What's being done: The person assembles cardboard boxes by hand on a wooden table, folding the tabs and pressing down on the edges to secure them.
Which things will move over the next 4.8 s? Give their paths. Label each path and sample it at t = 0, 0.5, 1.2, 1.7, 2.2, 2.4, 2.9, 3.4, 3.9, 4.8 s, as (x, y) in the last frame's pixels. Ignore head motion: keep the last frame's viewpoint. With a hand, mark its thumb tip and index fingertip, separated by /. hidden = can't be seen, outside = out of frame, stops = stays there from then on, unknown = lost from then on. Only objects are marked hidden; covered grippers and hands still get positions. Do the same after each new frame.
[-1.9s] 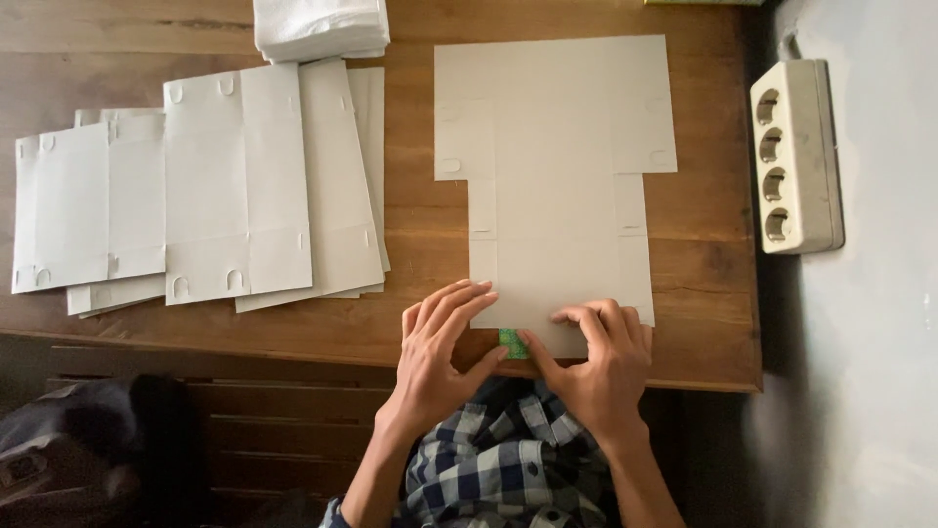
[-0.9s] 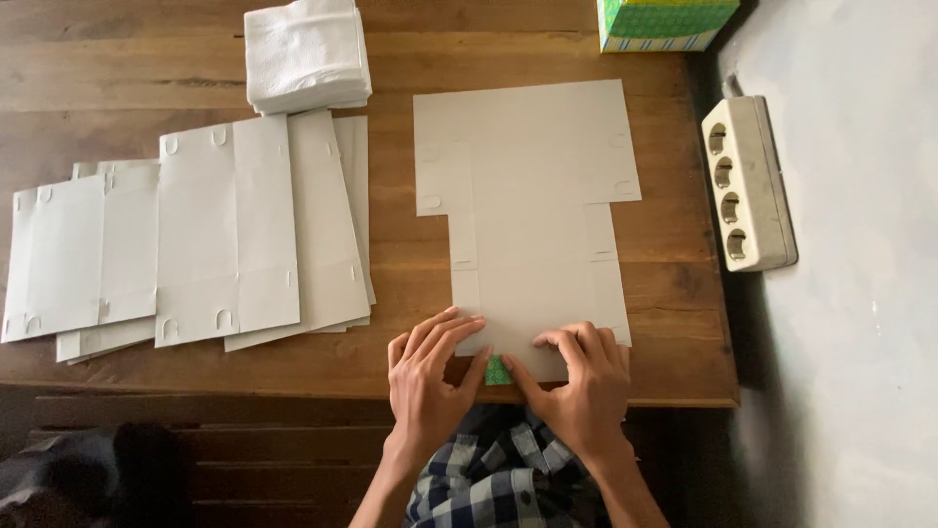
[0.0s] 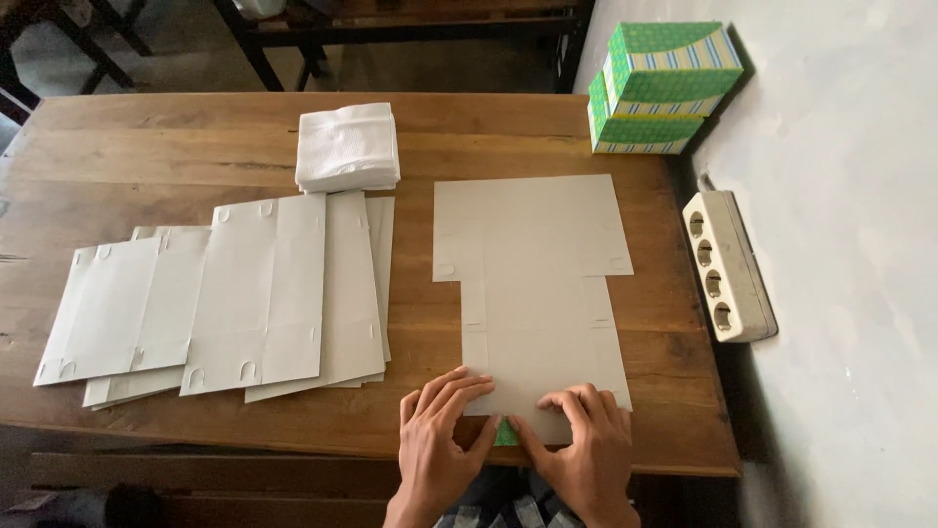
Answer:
left hand: (499, 417)/(494, 389) (492, 440)/(499, 411) (479, 455)/(493, 430) (478, 439)/(483, 396) (494, 417)/(483, 404) (494, 411)/(486, 400) (490, 402)/(488, 395) (494, 400)/(476, 386) (514, 406)/(505, 389) (602, 476)/(571, 394)
right hand: (513, 417)/(543, 414) (513, 416)/(544, 413) (630, 440)/(598, 433) (620, 434)/(622, 413) (606, 400)/(618, 401) (605, 401)/(609, 396) (607, 403)/(614, 416) (597, 396)/(611, 403) (594, 397)/(602, 377) (581, 422)/(570, 362)

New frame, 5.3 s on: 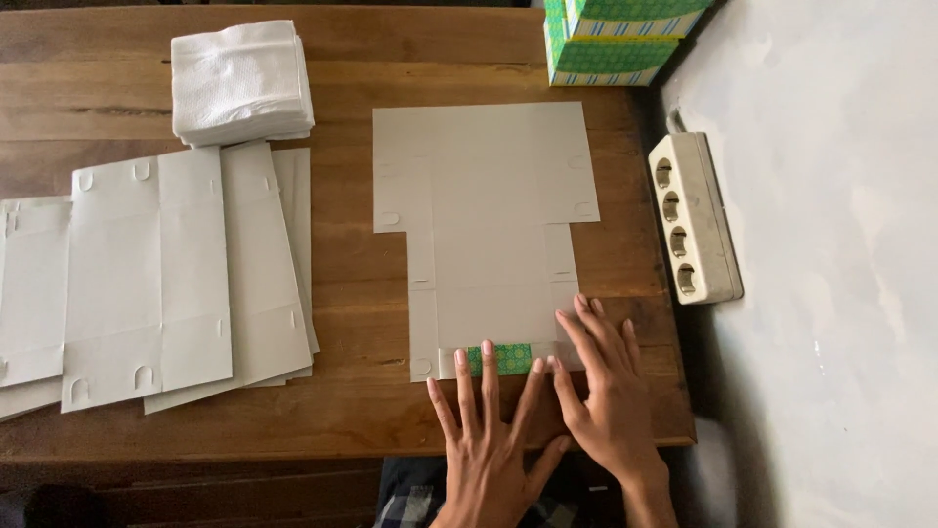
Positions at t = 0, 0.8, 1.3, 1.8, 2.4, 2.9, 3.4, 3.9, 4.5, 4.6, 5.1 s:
left hand: (572, 435)/(543, 360) (576, 436)/(541, 361) (582, 430)/(545, 356) stops
right hand: (556, 362)/(560, 314) (552, 339)/(561, 315) (563, 348)/(560, 314) (571, 349)/(562, 315) (573, 363)/(561, 309) (575, 347)/(573, 302) (576, 332)/(580, 296) (580, 356)/(569, 307) (570, 332)/(592, 281) (569, 330)/(591, 281) (567, 350)/(587, 285)

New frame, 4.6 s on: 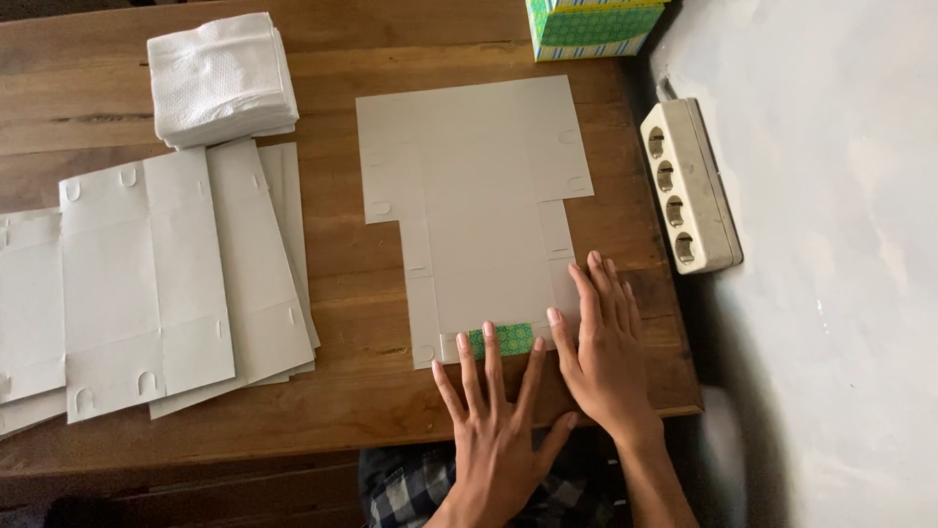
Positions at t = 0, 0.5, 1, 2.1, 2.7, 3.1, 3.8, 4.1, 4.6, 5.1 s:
left hand: (578, 413)/(541, 340) (576, 413)/(541, 339) (577, 412)/(540, 338) (573, 411)/(526, 341) (483, 405)/(426, 337) (449, 345)/(437, 345) (456, 360)/(435, 326) (454, 351)/(433, 328) (454, 344)/(438, 324) (460, 357)/(443, 325)
right hand: (552, 317)/(571, 265) (552, 337)/(567, 270) (549, 325)/(572, 264) (553, 322)/(563, 289) (496, 370)/(477, 344) (494, 367)/(477, 344) (493, 362)/(475, 341) (493, 363)/(475, 342) (498, 364)/(478, 341) (502, 363)/(482, 341)

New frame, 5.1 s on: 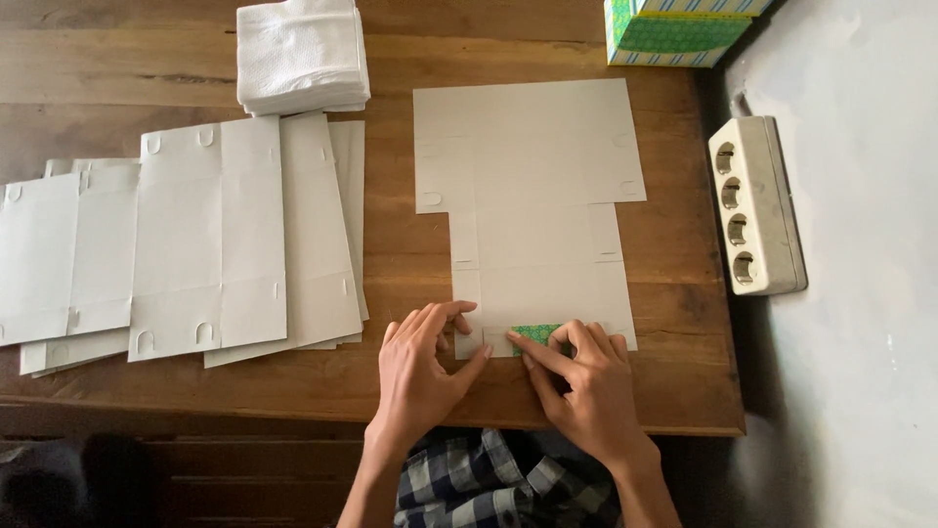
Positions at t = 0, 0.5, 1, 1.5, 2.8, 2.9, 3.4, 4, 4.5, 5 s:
flat cardboard box blank, grey inside with green printed outside: (532, 219) (533, 219) (534, 220) (534, 219) (536, 219) (534, 220) (534, 223) (533, 218) (523, 229) (523, 237)
left hand: (486, 346)/(473, 312) (488, 329)/(475, 309) (488, 352)/(476, 312) (486, 330)/(475, 310) (491, 349)/(478, 314) (490, 353)/(477, 314) (481, 331)/(473, 315) (471, 369)/(490, 340) (472, 366)/(508, 370) (501, 370)/(517, 348)
right hand: (527, 358)/(510, 333) (528, 360)/(512, 333) (530, 358)/(513, 335) (531, 358)/(512, 335) (532, 357)/(513, 335) (532, 357)/(515, 335) (528, 360)/(512, 341) (649, 353)/(660, 322) (645, 346)/(666, 328) (618, 377)/(620, 354)

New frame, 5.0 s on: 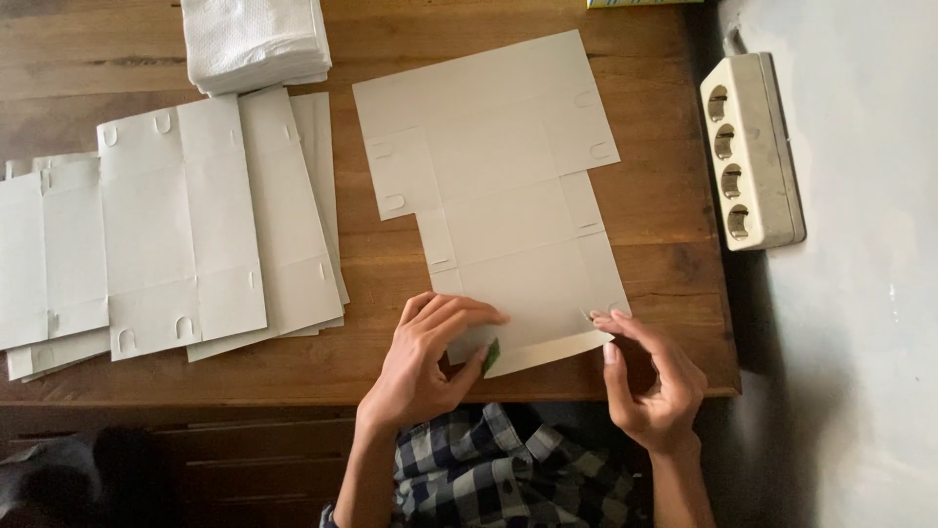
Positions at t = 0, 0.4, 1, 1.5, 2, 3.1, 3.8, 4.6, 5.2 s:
flat cardboard box blank, grey inside with green printed outside: (504, 204) (505, 205) (512, 204) (508, 207) (479, 206) (507, 201) stops
left hand: (489, 346)/(505, 323) (492, 366)/(489, 380) (535, 408)/(522, 360) (547, 392)/(521, 370) (574, 341)/(554, 280) (585, 348)/(568, 281) (583, 346)/(569, 279) (586, 345)/(571, 278) (569, 366)/(559, 291)
right hand: (613, 345)/(614, 321) (646, 326)/(629, 320) (626, 312)/(624, 289) (613, 335)/(624, 287) (595, 331)/(601, 288) (600, 324)/(601, 281) (580, 352)/(625, 262) (604, 333)/(624, 271) (628, 326)/(582, 305)

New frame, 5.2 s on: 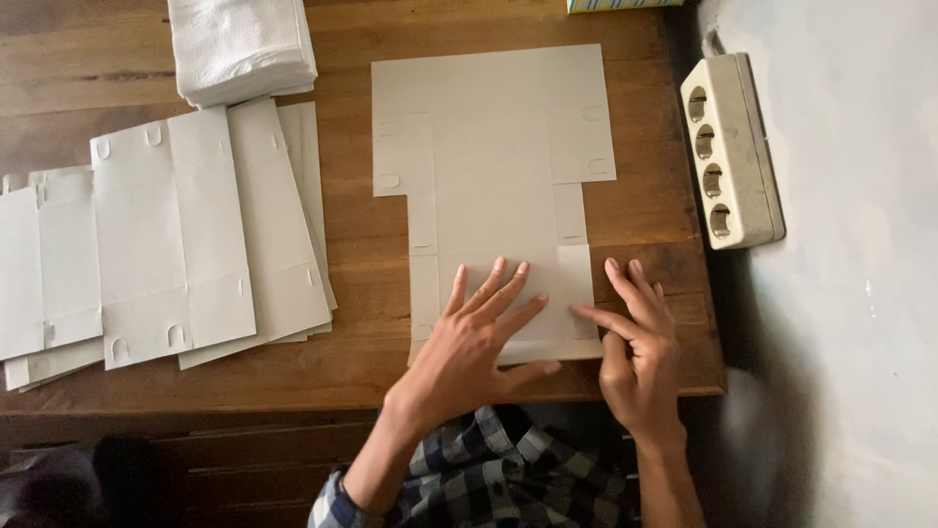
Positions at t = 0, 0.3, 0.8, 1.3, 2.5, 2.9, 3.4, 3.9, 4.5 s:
left hand: (558, 371)/(547, 295) (534, 319)/(522, 279) (523, 313)/(548, 299) (534, 324)/(540, 308) (474, 371)/(490, 357) (475, 364)/(482, 359) (473, 369)/(480, 369) (511, 391)/(485, 370) (536, 357)/(556, 308)
right hand: (617, 330)/(571, 309) (614, 333)/(585, 319) (566, 337)/(554, 324) (574, 336)/(571, 315) (596, 372)/(573, 351) (605, 350)/(591, 330) (590, 371)/(578, 353) (546, 356)/(559, 341) (573, 346)/(572, 318)

